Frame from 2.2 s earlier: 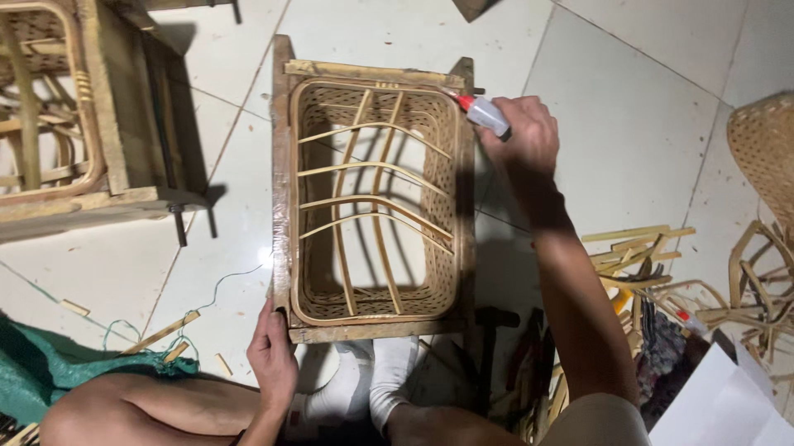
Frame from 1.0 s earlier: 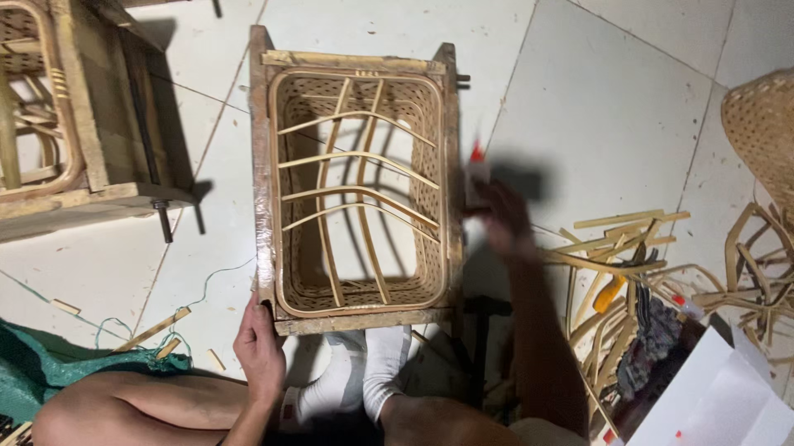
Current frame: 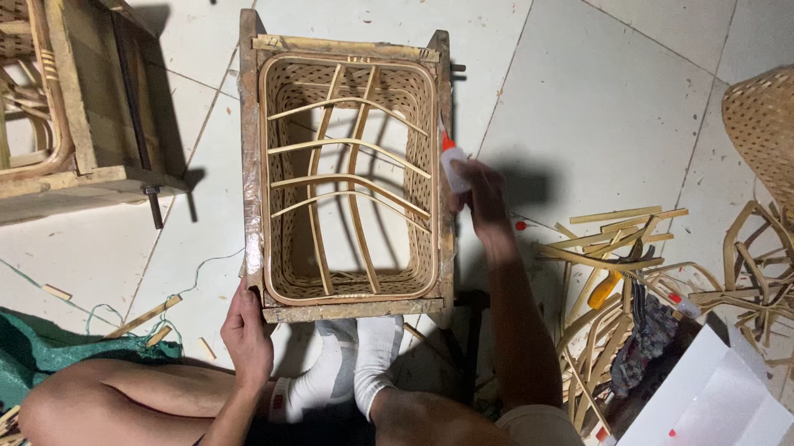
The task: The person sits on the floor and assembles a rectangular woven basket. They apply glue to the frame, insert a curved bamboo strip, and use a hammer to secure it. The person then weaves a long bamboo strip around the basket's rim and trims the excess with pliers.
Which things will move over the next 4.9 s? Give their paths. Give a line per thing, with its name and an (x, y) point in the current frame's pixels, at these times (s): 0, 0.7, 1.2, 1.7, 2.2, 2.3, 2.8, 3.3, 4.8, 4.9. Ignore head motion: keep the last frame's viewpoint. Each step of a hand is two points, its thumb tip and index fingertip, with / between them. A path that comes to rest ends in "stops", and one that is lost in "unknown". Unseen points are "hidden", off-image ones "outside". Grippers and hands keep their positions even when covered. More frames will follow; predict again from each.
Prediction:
glue bottle with red cap: (454, 166) (457, 216) (449, 239) (454, 289) (449, 300) (449, 306) (460, 330) (456, 311) stops
left hand: (246, 295)/(250, 274) (247, 297)/(252, 277) (247, 299)/(252, 278) (248, 297)/(252, 274) (247, 300)/(255, 276) (248, 297)/(254, 273) (248, 298)/(252, 275) (286, 305)/(256, 275) (267, 267)/(256, 245) (268, 267)/(257, 246)
right hand: (459, 166)/(450, 179) (463, 218)/(451, 227) (458, 237)/(446, 250) (461, 291)/(450, 295) (457, 300)/(447, 311) (457, 308)/(445, 318) (453, 337)/(452, 337) (462, 324)/(463, 299) (459, 318)/(448, 323) (460, 318)/(449, 325)

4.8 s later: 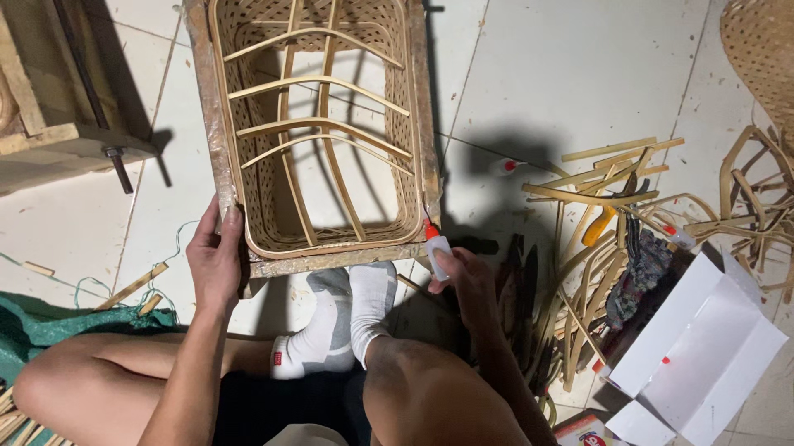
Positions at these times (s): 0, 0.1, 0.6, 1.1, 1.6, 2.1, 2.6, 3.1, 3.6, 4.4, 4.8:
woven basket in wooden mold frame: (318, 124) (321, 122) (319, 124) (321, 120) (319, 118) (320, 119) (322, 115) (335, 128) (328, 129) (322, 121) (321, 123)
glue bottle with red cap: (438, 253) (439, 253) (439, 258) (435, 218) (434, 197) (431, 187) (432, 157) (500, 92) (282, 166) (235, 147) (252, 97)
left hand: (237, 215)/(225, 193) (238, 214)/(226, 194) (238, 212)/(227, 192) (234, 213)/(225, 191) (231, 212)/(224, 192) (231, 212)/(221, 190) (233, 212)/(221, 190) (211, 201)/(231, 187) (198, 199)/(223, 182) stops
right hand: (444, 256)/(434, 263) (445, 255)/(435, 264) (446, 260)/(434, 269) (440, 220)/(431, 229) (439, 200)/(431, 211) (437, 185)/(429, 198) (436, 162)/(433, 169) (487, 100)/(503, 93) (300, 162)/(278, 145) (246, 133)/(225, 127) (268, 81)/(241, 72)

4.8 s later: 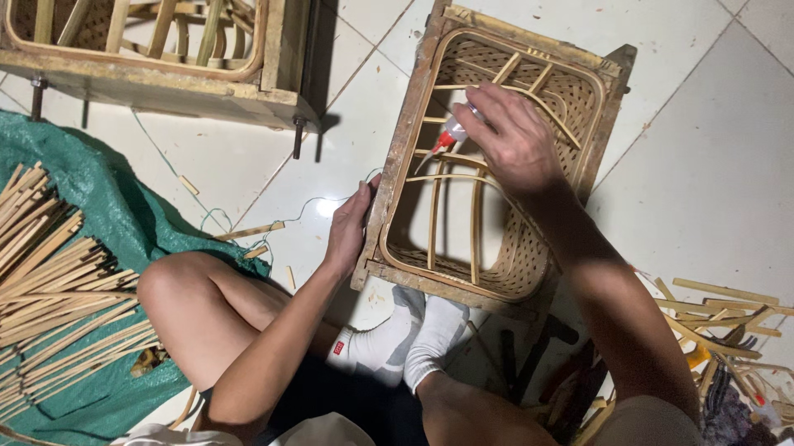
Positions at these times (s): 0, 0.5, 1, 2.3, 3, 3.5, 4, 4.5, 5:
woven basket in wooden mold frame: (491, 166) (490, 163) (486, 172) (479, 174) (464, 188) (460, 201) (462, 199) (479, 202) (529, 169)
glue bottle with red cap: (455, 129) (439, 118) (627, 78) (488, 4) (649, 154) (647, 213) (652, 217) stops
left hand: (364, 187)/(382, 180) (364, 183)/(381, 177) (358, 153)/(375, 152) (387, 83)/(398, 83) (398, 39)/(424, 65) (416, 27)/(428, 59) (412, 23)/(429, 51) outside (367, 208)/(367, 148)
right hand: (474, 120)/(460, 107) (456, 109)/(436, 96) (604, 95)/(639, 57) (518, 4)/outside (631, 153)/(648, 169) (635, 208)/(651, 208) (607, 186)/(572, 172) (687, 143)/(631, 116) (592, 292)/(605, 282)

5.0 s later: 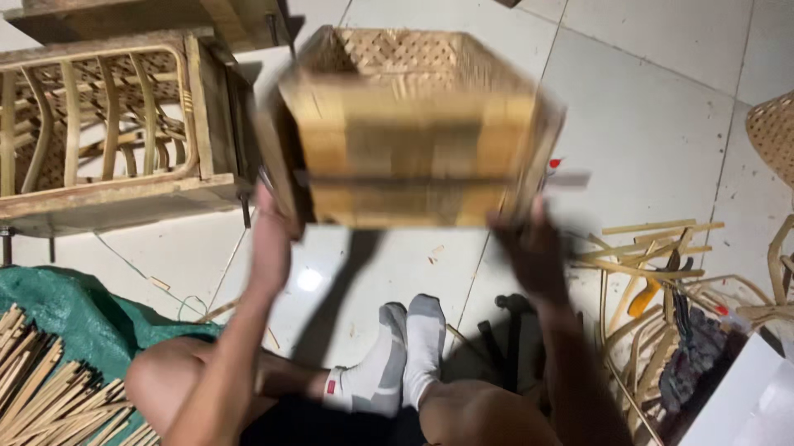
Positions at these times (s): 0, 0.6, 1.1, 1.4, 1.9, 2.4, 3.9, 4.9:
woven basket in wooden mold frame: (407, 136) (387, 173) (376, 174) (379, 175) (372, 179) (378, 166) (390, 184) (400, 190)
glue bottle with red cap: (539, 231) (539, 231) (539, 231) (539, 231) (539, 231) (608, 214) (621, 217) (621, 217)
left hand: (275, 192)/(272, 156) (329, 295)/(327, 299) (332, 305)/(334, 277) (424, 295)/(415, 258) (416, 293)/(409, 262) (414, 291)/(404, 261) (414, 300)/(407, 271) (422, 309)/(415, 271)
right hand: (496, 217)/(507, 209) (438, 299)/(439, 290) (556, 355)/(578, 351) (538, 382)/(560, 380) (534, 271)/(560, 265) (593, 209)/(602, 210) (569, 313)/(572, 314) (579, 369)/(585, 355)

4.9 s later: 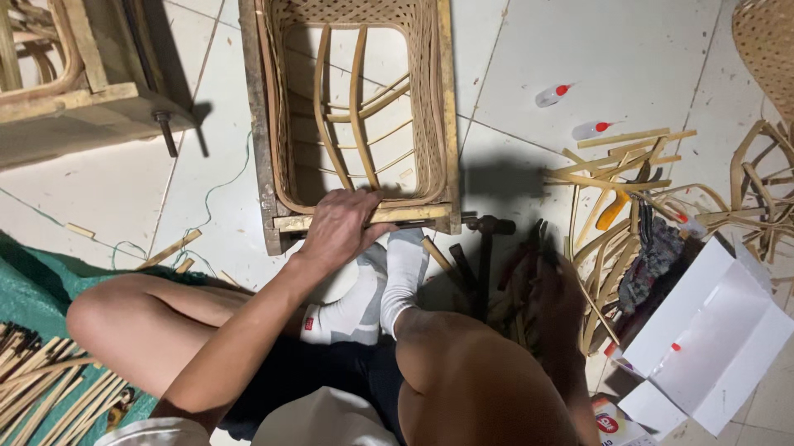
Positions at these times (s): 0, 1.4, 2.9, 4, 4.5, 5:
woven basket in wooden mold frame: (355, 105) (337, 96) (331, 90) (331, 97) (329, 99) (341, 98)
knife with long wooden handle: (546, 266) (503, 227) (508, 240) (352, 243) (338, 257) (377, 239)
left hand: (392, 232)/(380, 194) (411, 220)/(406, 185) (414, 218)/(413, 180) (262, 197)/(242, 170) (274, 196)/(246, 167) (298, 189)/(256, 166)
right hand: (544, 272)/(549, 259) (464, 226)/(459, 189) (449, 200)/(465, 218) (301, 257)/(304, 229) (286, 259)/(291, 232) (326, 261)/(309, 221)

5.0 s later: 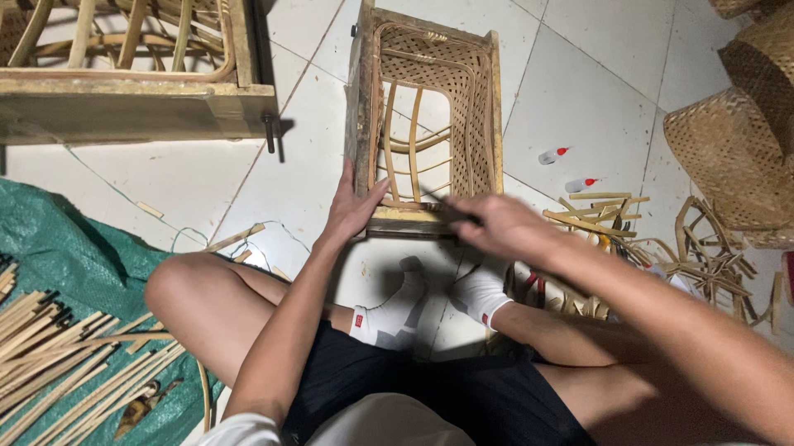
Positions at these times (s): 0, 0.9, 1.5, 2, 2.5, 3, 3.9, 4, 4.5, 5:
woven basket in wooden mold frame: (428, 124) (404, 136) (404, 128) (398, 123) (405, 132) (404, 138) (399, 119) (398, 121) (397, 134) (397, 131)
knife with long wooden handle: (478, 219) (433, 91) (321, 51) (299, 25) (482, 54) (459, 24) outside outside outside outside
left hand: (387, 184)/(342, 163) (347, 180)/(311, 136) (335, 161)/(306, 150) (327, 169)/(305, 161) (345, 110)/(313, 90) (345, 104)/(308, 70) (317, 143)/(301, 90) (319, 141)/(301, 92) (356, 77)/(321, 58) (354, 78)/(335, 75)
right hand: (448, 225)/(433, 196) (410, 119)/(390, 112) (327, 92)/(340, 90) (305, 53)/(318, 54) (454, 45)/(454, 52) (420, 23)/(417, 23) (410, 13)/(407, 18) (411, 11)/(408, 16) outside/(392, 4) outside

